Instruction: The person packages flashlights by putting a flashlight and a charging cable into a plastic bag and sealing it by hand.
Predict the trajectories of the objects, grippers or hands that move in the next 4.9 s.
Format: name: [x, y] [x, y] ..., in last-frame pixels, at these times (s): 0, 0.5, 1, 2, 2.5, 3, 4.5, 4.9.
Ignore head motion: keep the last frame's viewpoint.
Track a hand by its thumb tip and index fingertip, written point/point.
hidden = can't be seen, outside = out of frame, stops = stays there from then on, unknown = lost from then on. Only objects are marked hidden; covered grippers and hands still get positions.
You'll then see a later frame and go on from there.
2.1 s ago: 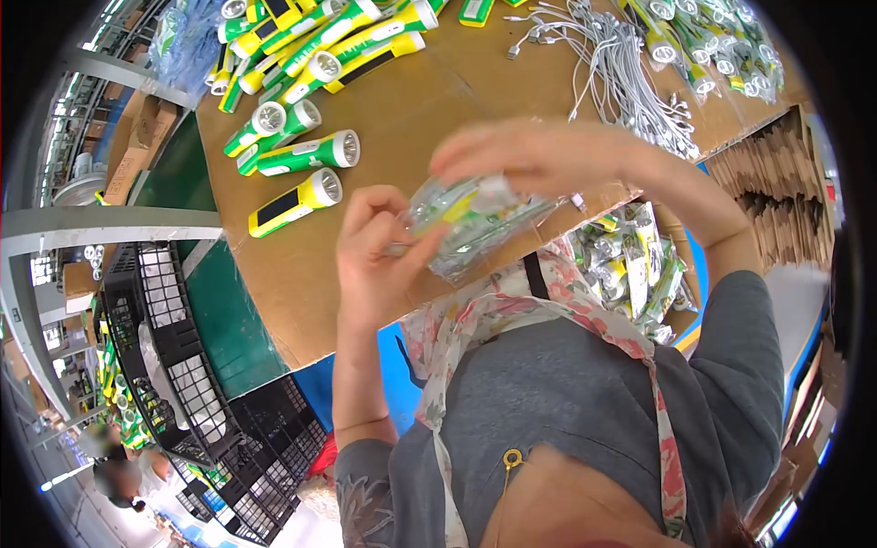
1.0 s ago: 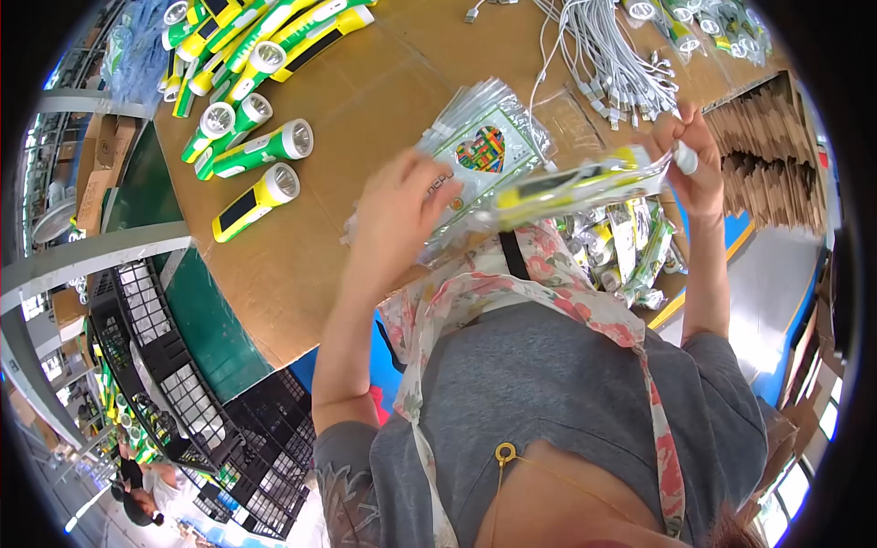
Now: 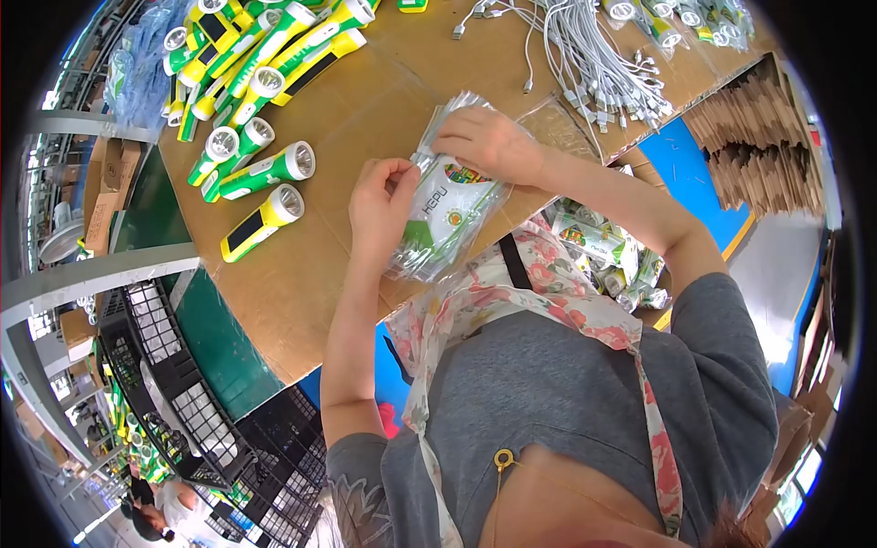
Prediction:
printed clear plastic bag: [449, 203] [476, 215] [483, 238] [265, 41] [296, 192] [384, 231] hidden hidden
green and yellow flashlight: [318, 36] [318, 36] [318, 36] [312, 55] [309, 65] [333, 145] hidden hidden
printed clear plastic bag: hidden hidden [426, 191] [426, 191] [426, 191] [426, 191] [450, 190] [433, 195]
white charging cable: hidden hidden hidden [358, 129] [318, 143] [263, 165] hidden hidden
left hand: [414, 172]/[410, 171] [458, 178]/[422, 127] [471, 232]/[462, 221] [294, 128]/[295, 124] [278, 260]/[288, 262] [371, 219]/[352, 214] [414, 182]/[413, 168] [443, 182]/[403, 147]
right hand: [460, 158]/[442, 145] [458, 192]/[453, 187] [518, 183]/[503, 184] [376, 123]/[366, 130] [341, 73]/[333, 61] [390, 189]/[314, 168] [531, 157]/[515, 140] [436, 182]/[419, 187]

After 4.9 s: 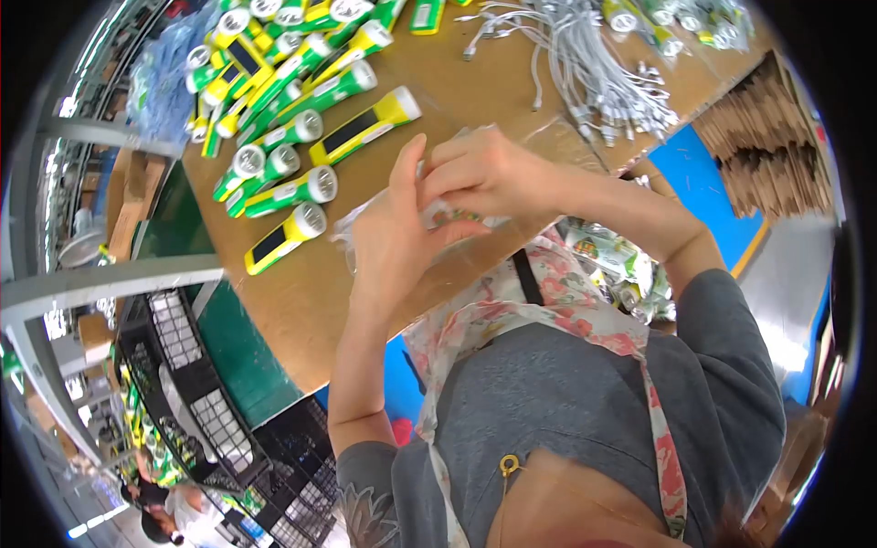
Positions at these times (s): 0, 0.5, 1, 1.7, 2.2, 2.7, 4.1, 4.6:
printed clear plastic bag: [445, 212] [472, 189] [514, 44] [302, 182] [404, 233] [435, 218] hidden hidden
green and yellow flashlight: [363, 127] [363, 127] [363, 127] [367, 111] [350, 192] [432, 208] hidden hidden
printed clear plastic bag: hidden hidden [427, 212] [427, 212] [427, 212] hidden [444, 214] [460, 247]
white charging cable: hidden [567, 79] [532, 166] [401, 169] [269, 190] hidden hidden hidden
left hand: [455, 200]/[418, 168] [396, 239]/[394, 236] [451, 100]/[444, 102] [262, 250]/[281, 247] [377, 236]/[363, 232] [392, 233]/[373, 234] [433, 194]/[409, 172] [455, 232]/[438, 197]
right hand: [449, 200]/[432, 204] [568, 72]/[567, 73] [489, 133]/[465, 121] [334, 156]/[317, 136] [389, 201]/[321, 187] [517, 152]/[485, 145] [453, 172]/[435, 170] [506, 179]/[484, 178]

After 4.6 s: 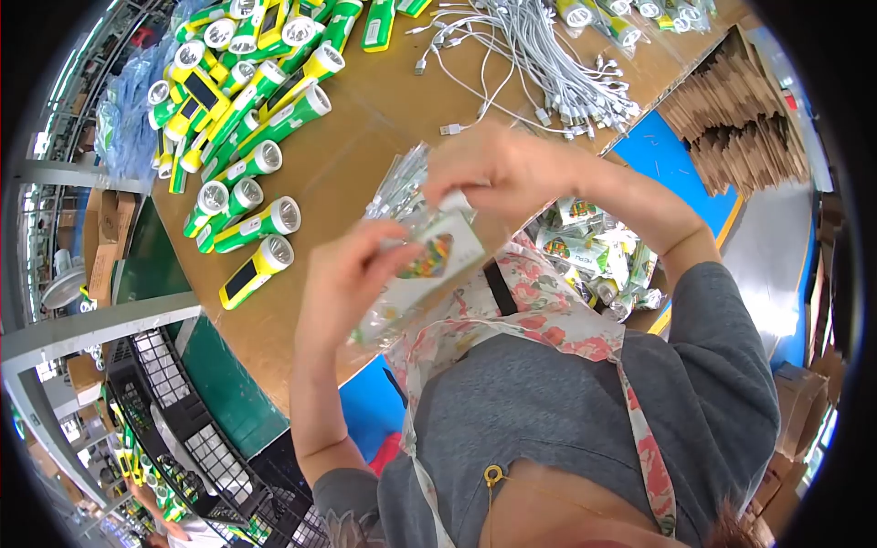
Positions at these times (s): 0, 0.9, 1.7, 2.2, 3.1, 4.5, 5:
printed clear plastic bag: [418, 274] [261, 135] [299, 281] [358, 289] [404, 255] hidden hidden
green and yellow flashlight: [285, 123] hidden [320, 129] [325, 258] [402, 258] hidden hidden
printed clear plastic bag: hidden [388, 249] [388, 249] hidden hidden [421, 231] [410, 249]
white charging cable: hidden [351, 175] [311, 210] [281, 238] hidden hidden hidden
left hand: [414, 256]/[394, 223] [286, 154]/[283, 157] [322, 316]/[315, 316] [336, 298]/[327, 292] [453, 208]/[442, 200] [409, 238]/[385, 222] [401, 249]/[379, 222]
right hand: [459, 199]/[436, 201] [329, 149]/[327, 176] [327, 135]/[313, 113] [375, 257]/[321, 253] [487, 189]/[449, 168] [598, 141]/[590, 124] [413, 237]/[391, 243]

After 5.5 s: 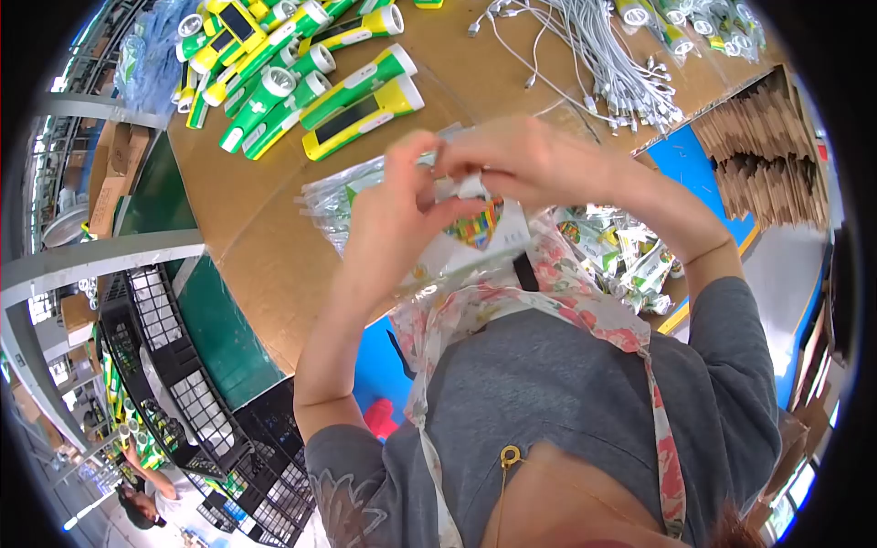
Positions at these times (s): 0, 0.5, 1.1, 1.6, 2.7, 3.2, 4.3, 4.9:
printed clear plastic bag: [459, 240] [456, 243] [457, 27] [223, 111] [442, 235] [420, 236] hidden hidden
green and yellow flashlight: [362, 118] [362, 118] [362, 118] [349, 129] [439, 204] [413, 233] hidden hidden
printed clear plastic bag: hidden [409, 180] [409, 180] [409, 180] hidden hidden [457, 213] [459, 218]
left hand: [473, 213]/[423, 134] [463, 219]/[459, 194] [448, 102]/[439, 94] [243, 176]/[246, 173] [417, 250]/[388, 242] [513, 186]/[483, 177] [431, 189]/[422, 172] [472, 200]/[400, 115]
right hand: [482, 184]/[458, 184] [530, 162]/[505, 167] [505, 119]/[489, 105] [350, 134]/[345, 123] [486, 205]/[426, 196] [527, 170]/[506, 168] [497, 166]/[464, 150] [466, 178]/[439, 181]

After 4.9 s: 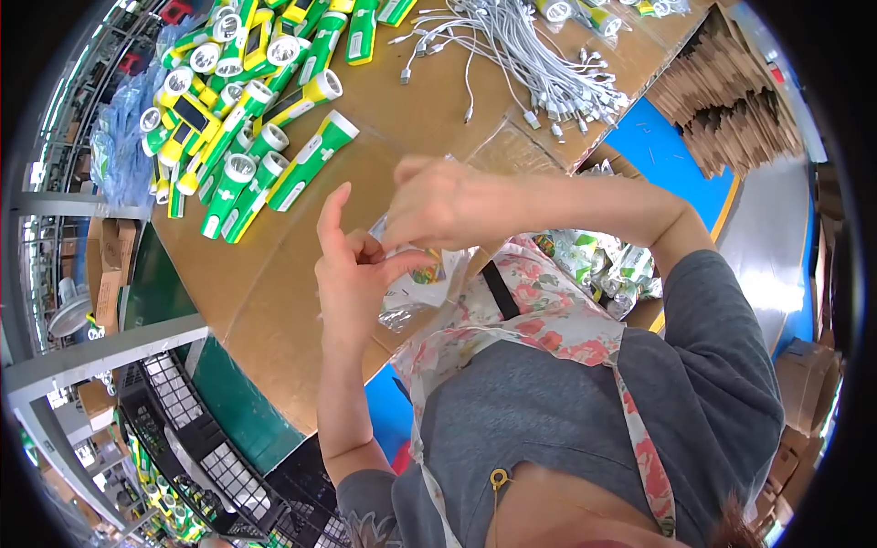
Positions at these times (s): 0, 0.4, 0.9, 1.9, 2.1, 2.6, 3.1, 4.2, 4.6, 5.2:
printed clear plastic bag: [418, 274] [430, 285] [341, 119] [282, 274] [324, 279] [396, 295] [422, 237] [595, 207] hidden hidden
green and yellow flashlight: [312, 162] [312, 162] [316, 168] [322, 179] [325, 160] [386, 263] [429, 227] [595, 207] hidden hidden
left hand: [426, 254]/[345, 191] [411, 263]/[393, 237] [304, 249]/[313, 236] [262, 336]/[273, 333] [311, 340]/[310, 331] [375, 315]/[351, 311] [379, 284]/[361, 296] [409, 250]/[387, 228] stops
right hand: [415, 236]/[392, 245] [456, 225]/[435, 228] [502, 98]/[490, 90] [329, 194]/[313, 171] [336, 169]/[319, 153] [432, 237]/[385, 253] [477, 169]/[434, 159] [582, 244]/[589, 199] [542, 186]/[557, 151] [576, 283]/[575, 263]

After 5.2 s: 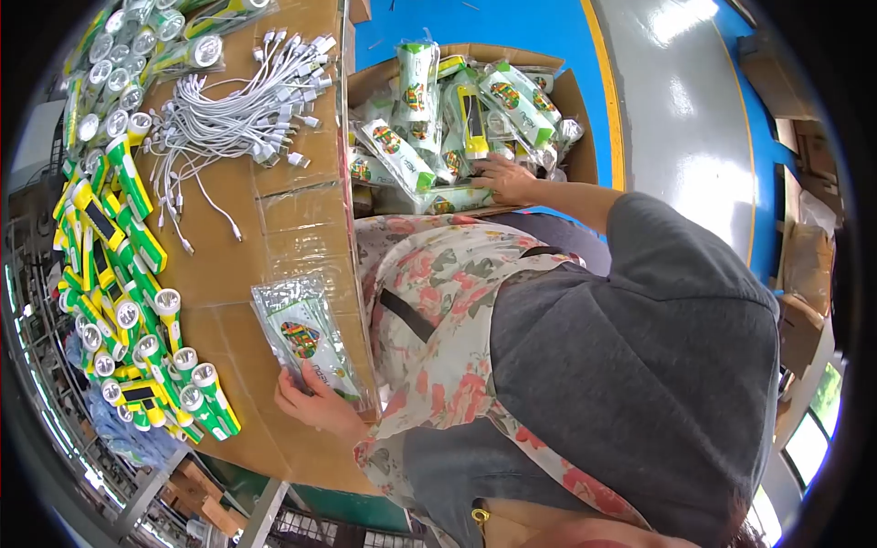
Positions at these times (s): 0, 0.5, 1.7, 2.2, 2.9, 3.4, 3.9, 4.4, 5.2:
printed clear plastic bag: [308, 345] [308, 345] [350, 346] [270, 334] [157, 356] [223, 412] [272, 364] [318, 315] [288, 307]
green and yellow flashlight: [170, 323] [170, 323] [170, 323] [170, 323] [170, 323] [169, 324] [185, 447] [304, 376] [277, 365]
white charging cable: hidden hidden hidden [227, 130] [200, 401] hidden hidden hidden hidden
left hand: [304, 364]/[285, 370] [296, 381]/[285, 380] [289, 385]/[235, 381] [282, 435]/[284, 428] [189, 447]/[187, 433] [252, 493]/[261, 486] [293, 445]/[277, 433] [295, 383]/[288, 384] [278, 430]/[273, 434]
right hand: [493, 197]/[476, 183] [529, 135]/[530, 100] [276, 377]/[270, 393] [224, 135]/[217, 134] [207, 401]/[213, 397] [175, 333]/[174, 329] [209, 438]/[182, 455] [301, 377]/[277, 402] [200, 269]/[208, 264]

